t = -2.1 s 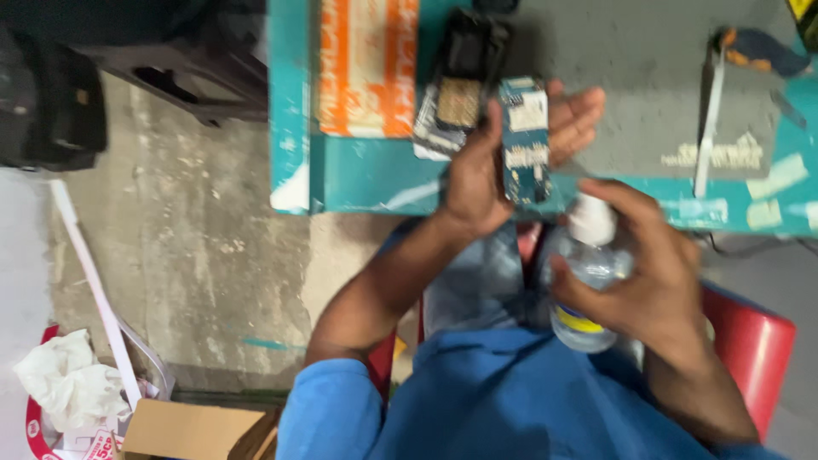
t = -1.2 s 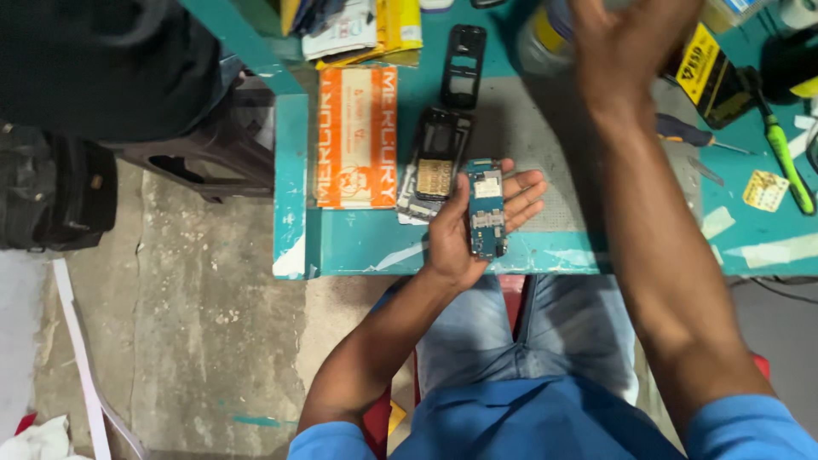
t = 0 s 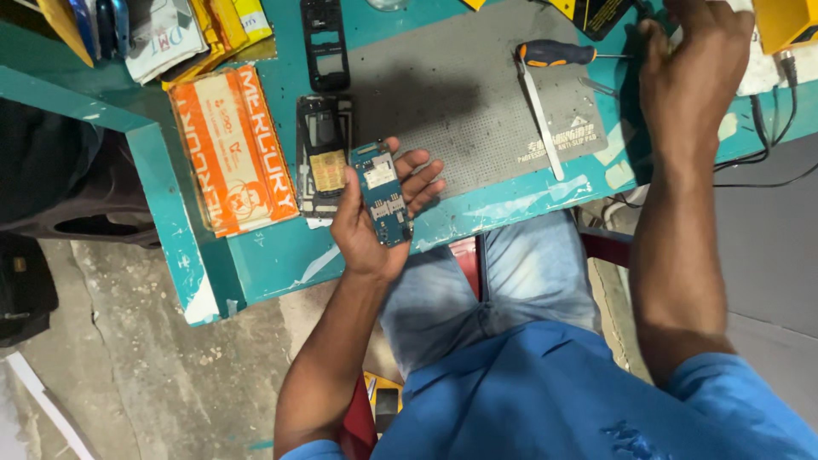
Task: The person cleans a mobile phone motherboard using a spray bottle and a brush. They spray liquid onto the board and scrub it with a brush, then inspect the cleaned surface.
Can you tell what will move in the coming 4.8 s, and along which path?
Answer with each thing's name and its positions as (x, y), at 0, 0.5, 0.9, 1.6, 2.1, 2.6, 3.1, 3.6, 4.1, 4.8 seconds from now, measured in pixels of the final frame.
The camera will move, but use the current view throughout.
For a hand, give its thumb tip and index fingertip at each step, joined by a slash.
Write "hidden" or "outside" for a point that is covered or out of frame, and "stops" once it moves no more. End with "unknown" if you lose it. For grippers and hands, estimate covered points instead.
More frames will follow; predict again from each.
blue phone motherboard: (381, 194) (385, 196) (388, 195) (385, 192) (388, 191) (389, 206) (378, 193) (394, 192) (399, 195) (410, 187)
green and black toothbrush: (654, 28) (472, 149) (285, 273) (274, 232) (279, 223) (283, 192) (332, 219) (327, 230) (319, 226) (359, 171)
left hand: (343, 171)/(395, 143) (346, 168)/(402, 148) (350, 168)/(401, 154) (350, 169)/(389, 160) (359, 173)/(399, 167) (369, 170)/(396, 179) (354, 157)/(387, 170) (366, 158)/(413, 157) (376, 160)/(411, 167) (380, 172)/(423, 161)
right hand: (662, 44)/(664, 19) (626, 132)/(613, 113) (412, 233)/(400, 210) (381, 233)/(368, 222) (406, 218)/(386, 208) (416, 235)/(397, 227) (405, 208)/(393, 202) (392, 195)/(386, 182) (388, 198)/(385, 188) (419, 164)/(415, 159)

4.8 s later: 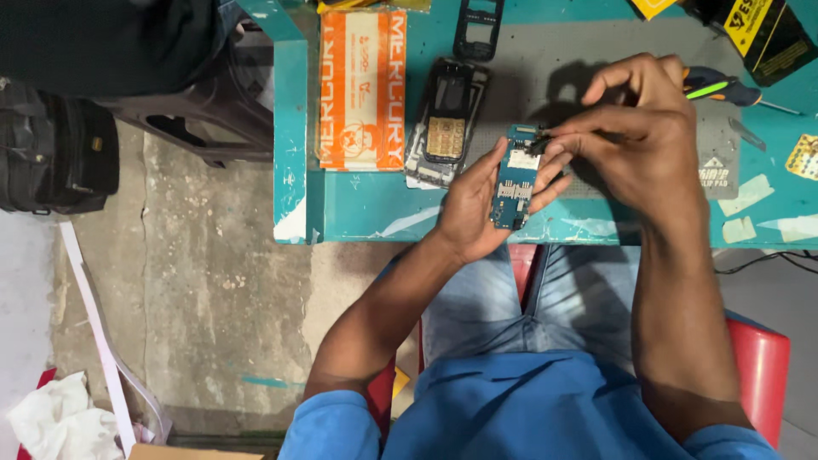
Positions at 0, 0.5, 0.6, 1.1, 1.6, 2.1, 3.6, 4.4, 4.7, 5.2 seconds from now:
blue phone motherboard: (518, 178) (518, 182) (515, 183) (520, 190) (522, 189) (524, 190) (523, 196) stops
green and black toothbrush: (631, 115) (629, 126) (613, 145) (620, 151) (629, 137) (621, 137) (637, 128) (631, 168) (647, 168) (639, 167)
left hand: (493, 155)/(539, 156) (494, 152)/(544, 152) (496, 147)/(544, 146) (508, 147)/(563, 149) (505, 153)/(559, 162) (496, 148)/(555, 183) (502, 150)/(566, 163) (503, 152)/(559, 143) (495, 153)/(548, 139) (497, 156)/(550, 143)
right hand: (545, 155)/(546, 148) (549, 157)/(548, 150) (546, 164)/(546, 154) (552, 189)/(556, 166) (546, 176)/(554, 159) (550, 154)/(559, 137) (562, 142)/(573, 126) (560, 169)/(573, 154) (576, 168)/(590, 156) (568, 176)/(571, 160)

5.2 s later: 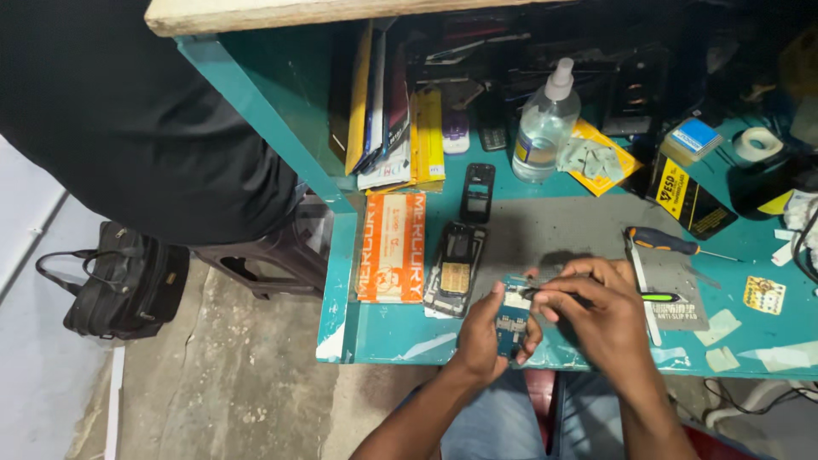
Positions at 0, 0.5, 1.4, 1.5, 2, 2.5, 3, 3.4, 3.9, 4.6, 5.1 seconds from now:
blue phone motherboard: (514, 317) (513, 325) (516, 323) (513, 314) (516, 322) (521, 321) (523, 328) (520, 333) (512, 320) (514, 323) (515, 326)
green and black toothbrush: (601, 295) (598, 298) (583, 316) (581, 303) (593, 306) (583, 318) (593, 309) (593, 307) (582, 290) (585, 307) (578, 317)
left hand: (493, 283)/(535, 275) (496, 285)/(543, 285) (498, 283)/(550, 286) (497, 283)/(548, 285) (500, 285)/(548, 288) (503, 287)/(551, 291) (509, 293)/(551, 311) (505, 291)/(542, 314) (476, 289)/(543, 299) (472, 285)/(545, 288) (477, 289)/(542, 295)
right hand: (548, 301)/(549, 288) (543, 328)/(538, 312) (535, 328)/(538, 310) (539, 322)/(541, 308) (537, 319)/(542, 308) (529, 345)/(524, 331) (543, 332)/(537, 320) (532, 311)/(530, 301) (519, 312)/(521, 302) (529, 312)/(536, 303) (534, 325)/(530, 314)

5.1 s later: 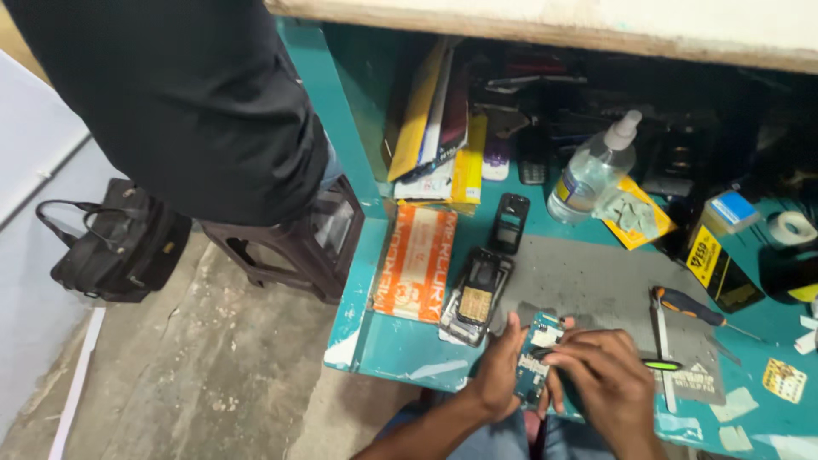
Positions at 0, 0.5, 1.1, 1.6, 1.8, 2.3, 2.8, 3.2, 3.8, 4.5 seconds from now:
blue phone motherboard: (537, 356) (536, 359) (535, 360) (532, 345) (533, 340) (537, 342) (530, 342) (536, 343) (528, 339) (525, 350)
green and black toothbrush: (608, 359) (601, 369) (610, 371) (597, 359) (592, 358) (599, 353) (597, 356) (585, 354) (574, 358) (598, 363)
left hand: (504, 313)/(568, 329) (508, 319)/(571, 328) (508, 316)/(566, 327) (507, 302)/(562, 309) (509, 304)/(562, 309) (516, 309)/(563, 315) (505, 304)/(555, 309) (514, 310)/(562, 315) (499, 305)/(552, 310) (495, 313)/(550, 314)
right hand: (559, 360)/(558, 348) (557, 366)/(555, 358) (553, 368)/(556, 359) (547, 355)/(557, 346) (553, 348)/(563, 343) (553, 354)/(559, 344) (554, 344)/(561, 339) (548, 346)/(550, 342) (534, 347)/(543, 338) (543, 354)/(545, 345)

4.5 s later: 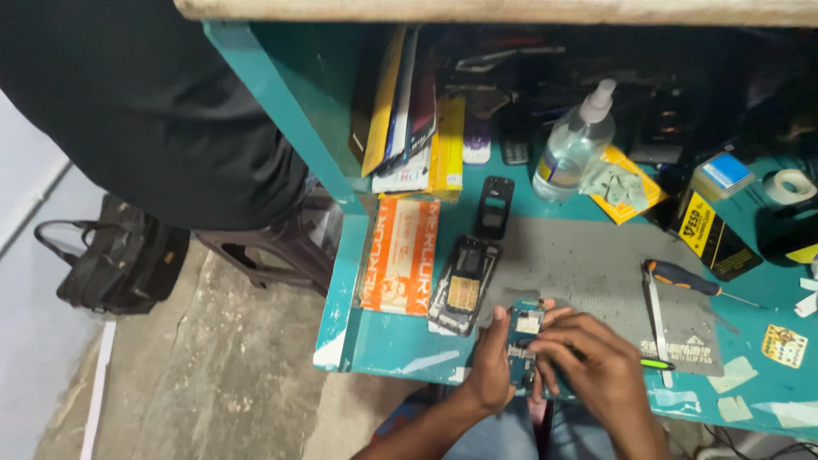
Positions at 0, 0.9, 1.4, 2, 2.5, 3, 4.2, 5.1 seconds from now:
green and black toothbrush: (598, 354) (586, 337) (584, 343) (582, 345) (590, 347) (615, 370) (633, 360) (609, 361)
left hand: (491, 307)/(549, 303) (497, 310)/(561, 315) (486, 303)/(546, 300) (476, 296)/(542, 291) (478, 298)/(544, 295) (484, 296)/(549, 296) (491, 296)/(548, 299) (533, 322)/(541, 298)
right hand: (541, 346)/(542, 337) (526, 343)/(551, 339) (536, 332)/(559, 330) (537, 333)/(567, 334) (540, 337)/(565, 337) (590, 343)/(593, 362) (613, 344)/(611, 328) (593, 347)/(596, 331)

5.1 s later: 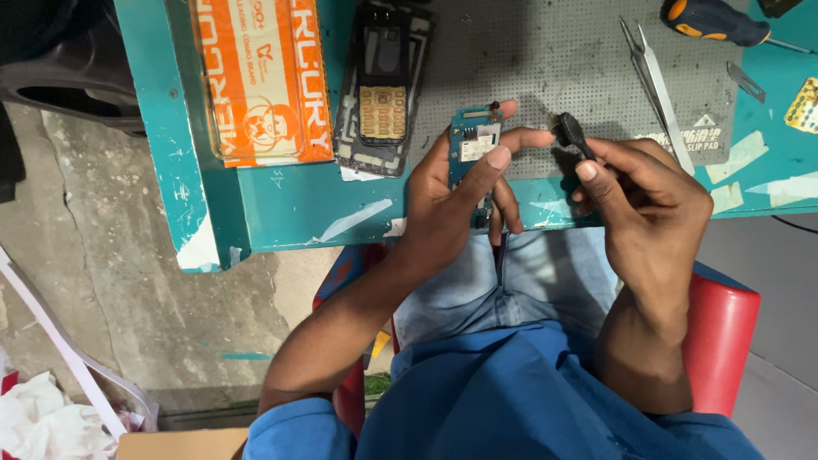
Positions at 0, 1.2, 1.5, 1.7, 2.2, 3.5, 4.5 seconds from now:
blue phone motherboard: (473, 166) (467, 153) (466, 152) (466, 154) hidden (455, 161) (451, 114)
green and black toothbrush: (602, 181) (586, 196) (592, 193) (609, 188) (645, 171) (629, 202) hidden
left hand: (493, 154)/(504, 105) (521, 162)/(496, 96) (516, 160)/(495, 96) (512, 159)/(493, 100) (500, 200)/(528, 144) (408, 114)/(506, 116) (409, 71)/(482, 73)
right hand: (581, 164)/(586, 139) (552, 185)/(566, 163) (568, 178)/(580, 158) (586, 177)/(602, 150) (625, 163)/(643, 139) (610, 196)/(622, 164) (498, 115)/(488, 101)

